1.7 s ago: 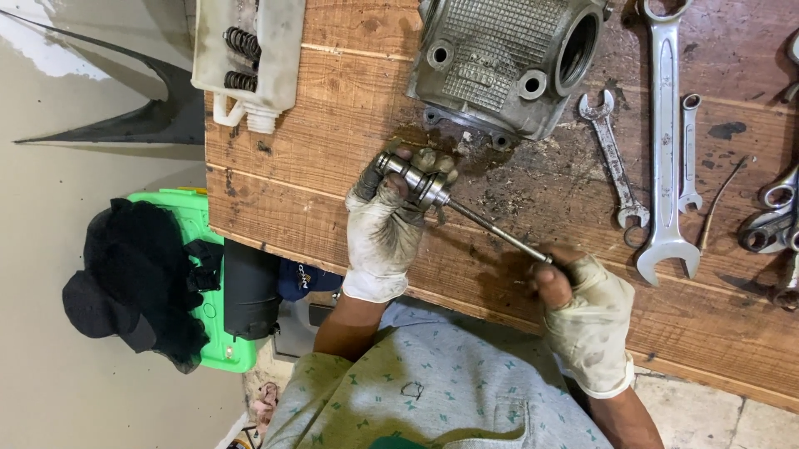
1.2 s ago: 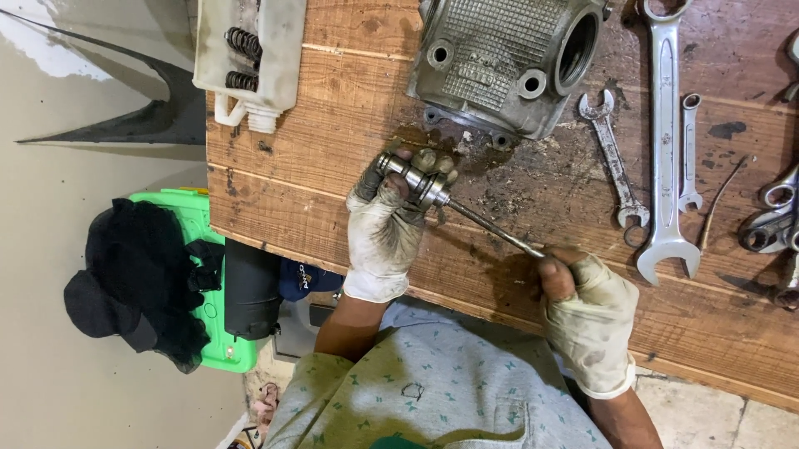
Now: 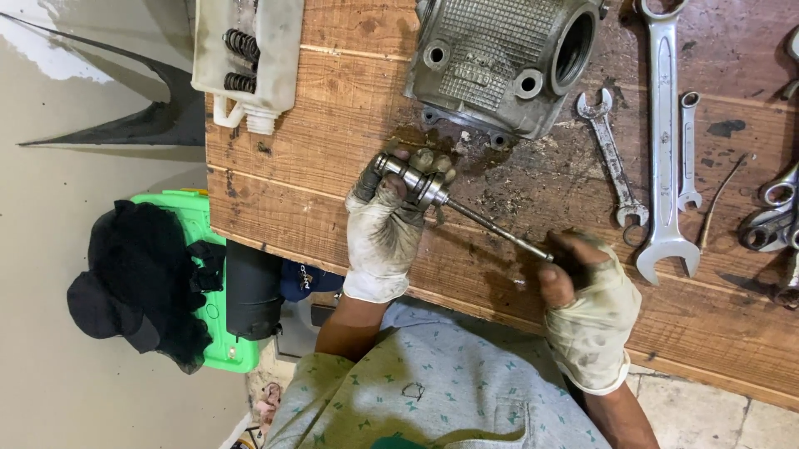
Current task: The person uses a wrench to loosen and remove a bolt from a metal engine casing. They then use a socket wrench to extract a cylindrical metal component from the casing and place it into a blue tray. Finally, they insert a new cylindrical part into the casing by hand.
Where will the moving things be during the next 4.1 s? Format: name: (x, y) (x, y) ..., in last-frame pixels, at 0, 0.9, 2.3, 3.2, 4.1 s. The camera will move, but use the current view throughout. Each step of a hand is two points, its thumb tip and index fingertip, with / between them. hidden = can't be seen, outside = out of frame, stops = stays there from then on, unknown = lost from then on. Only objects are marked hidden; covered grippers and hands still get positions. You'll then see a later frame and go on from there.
right hand: (550, 261)/(557, 240) (534, 262)/(547, 245) (544, 261)/(551, 244) (544, 266)/(548, 248) (531, 264)/(538, 248)

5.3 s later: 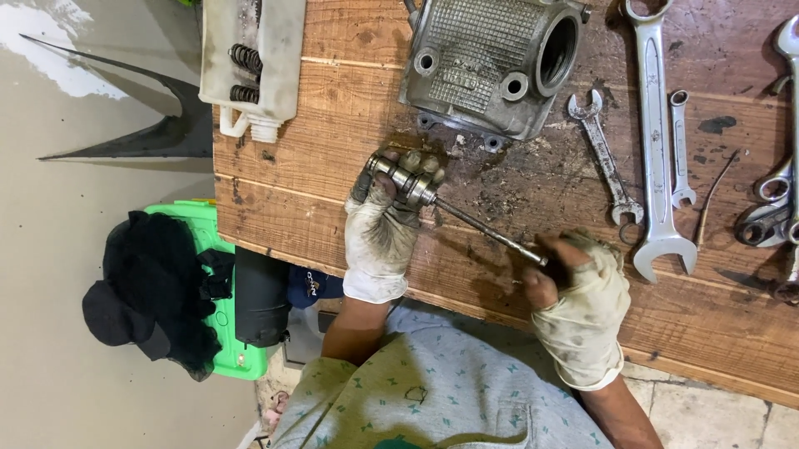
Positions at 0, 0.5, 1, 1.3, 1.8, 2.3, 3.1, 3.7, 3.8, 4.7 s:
short steel camshaft with bearing: (403, 178) (403, 179) (402, 178) (403, 178) (400, 178) (403, 178) (403, 175) (422, 180) (426, 181) (422, 187)
long thin steel bolt: (491, 231) (490, 230) (491, 229) (492, 230) (490, 229) (492, 230) (489, 228) (503, 241) (506, 246) (502, 250)
left hand: (384, 182)/(394, 155) (383, 182)/(394, 156) (384, 182)/(393, 154) (385, 181)/(393, 151) (383, 182)/(391, 154) (384, 182)/(394, 155) (384, 173)/(394, 153) (404, 171)/(415, 152) (407, 172)/(419, 154) (404, 185)/(415, 162)
right hand: (542, 262)/(551, 242) (546, 262)/(543, 245) (538, 257)/(548, 250) (540, 266)/(544, 242) (538, 257)/(547, 248) (536, 256)/(549, 248) (540, 265)/(552, 237) (538, 277)/(541, 255) (537, 279)/(539, 256) (525, 280)/(533, 258)

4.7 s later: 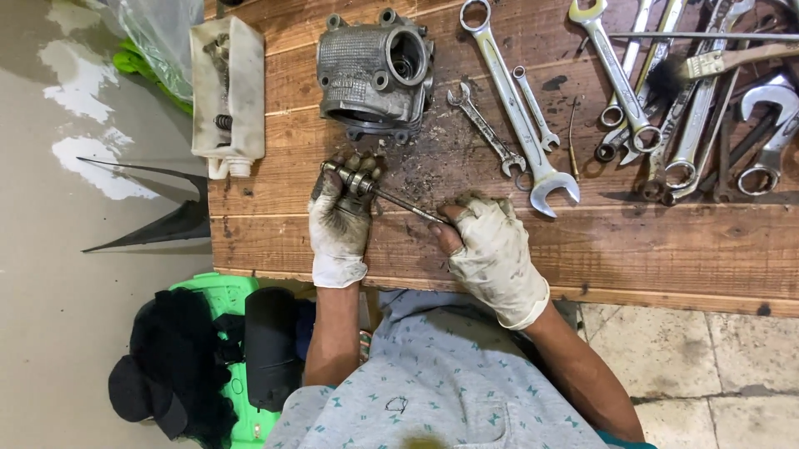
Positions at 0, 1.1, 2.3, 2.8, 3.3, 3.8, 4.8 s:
short steel camshaft with bearing: (350, 177) (213, 86) outside outside outside outside outside
long thin steel bolt: (411, 207) (337, 146) outside outside outside outside outside
left hand: (333, 176)/(340, 159) (191, 84)/(178, 61) outside outside outside outside outside
right hand: (432, 226)/(440, 212) (481, 177)/(469, 116) outside outside outside outside outside

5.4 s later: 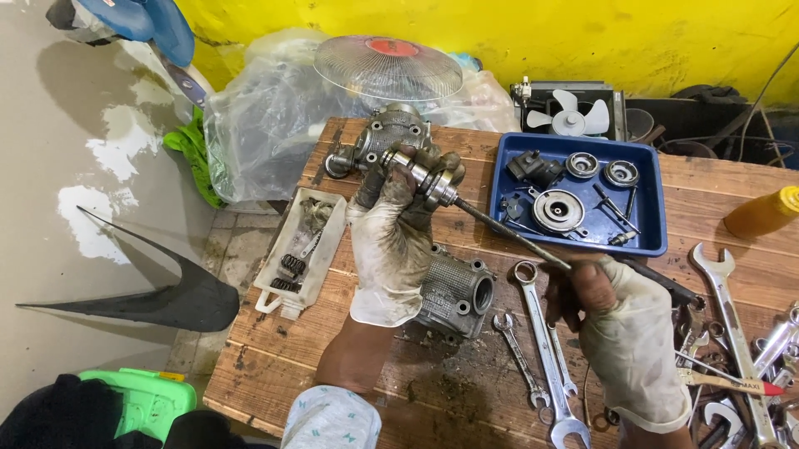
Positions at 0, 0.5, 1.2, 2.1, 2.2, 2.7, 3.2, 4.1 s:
short steel camshaft with bearing: (422, 176) (417, 177) (417, 177) (417, 181) (419, 180) (421, 178) (429, 178) (473, 195)
left hand: (402, 171)/(406, 149) (398, 174)/(404, 151) (395, 172)/(406, 152) (396, 176)/(404, 154) (396, 177)/(402, 153) (398, 175)/(409, 152) (407, 172)/(416, 152) (477, 191)/(482, 172)
right hand: (582, 263)/(549, 274) (575, 265)/(547, 282) (571, 266)/(564, 257) (588, 263)/(545, 268) (578, 262)/(551, 282) (582, 262)/(544, 282) (568, 272)/(568, 263) unknown

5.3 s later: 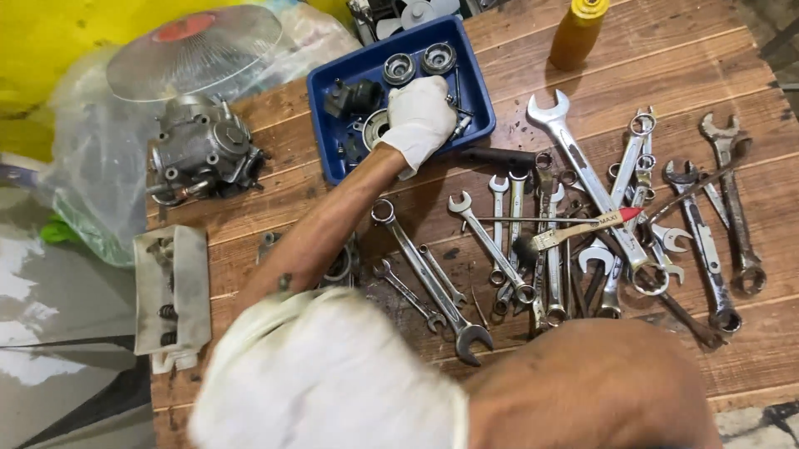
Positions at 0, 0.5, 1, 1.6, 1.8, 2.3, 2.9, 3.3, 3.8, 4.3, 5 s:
long thin steel bolt: hidden hidden hidden (386, 138) (419, 158) (397, 200) (385, 232) (381, 235) (375, 251) (397, 223) (387, 227)
gray finned engine casing: (315, 262) (315, 262) (315, 262) (315, 262) (315, 262) (315, 262) (316, 279) (311, 287) (292, 288) (290, 285) (285, 284)
left hand: (440, 110)/(440, 108) (451, 113)/(449, 110) (448, 119)/(464, 121) (439, 151)/(436, 151) (396, 172)/(396, 142) (323, 308)/(330, 243) (341, 296)/(340, 250) (335, 280)/(328, 250) (285, 248)/(282, 241) (273, 256)/(252, 221) (295, 302)/(273, 244)

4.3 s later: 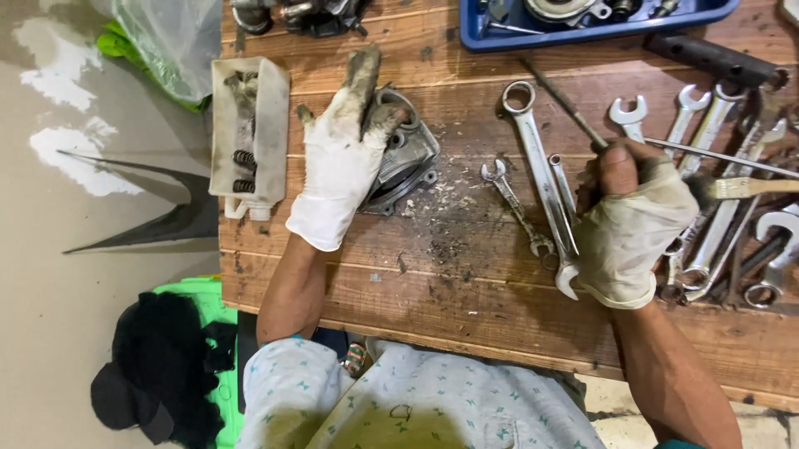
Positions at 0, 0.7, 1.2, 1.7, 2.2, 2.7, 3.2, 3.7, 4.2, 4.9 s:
long thin steel bolt: (564, 105) (547, 107) (531, 114) (525, 121) (520, 124) (520, 125) (515, 127) stops
gray finned engine casing: (387, 152) (385, 150) (388, 145) (371, 138) (359, 125) (355, 120) (354, 120) (351, 116) stops
left hand: (398, 108)/(372, 57) (409, 172)/(397, 93) (403, 181)/(405, 109) (369, 146)/(365, 79) (344, 117)/(347, 58) (341, 105)/(341, 49) (336, 101)/(341, 44) (335, 90)/(338, 37) (333, 88)/(337, 38) (330, 84)/(334, 36)
right hand: (617, 146)/(609, 144) (596, 142)/(593, 154) (578, 146)/(578, 163) (573, 152)/(574, 170) (569, 156)/(567, 175) (567, 155)/(572, 177) (564, 155)/(567, 179) stops

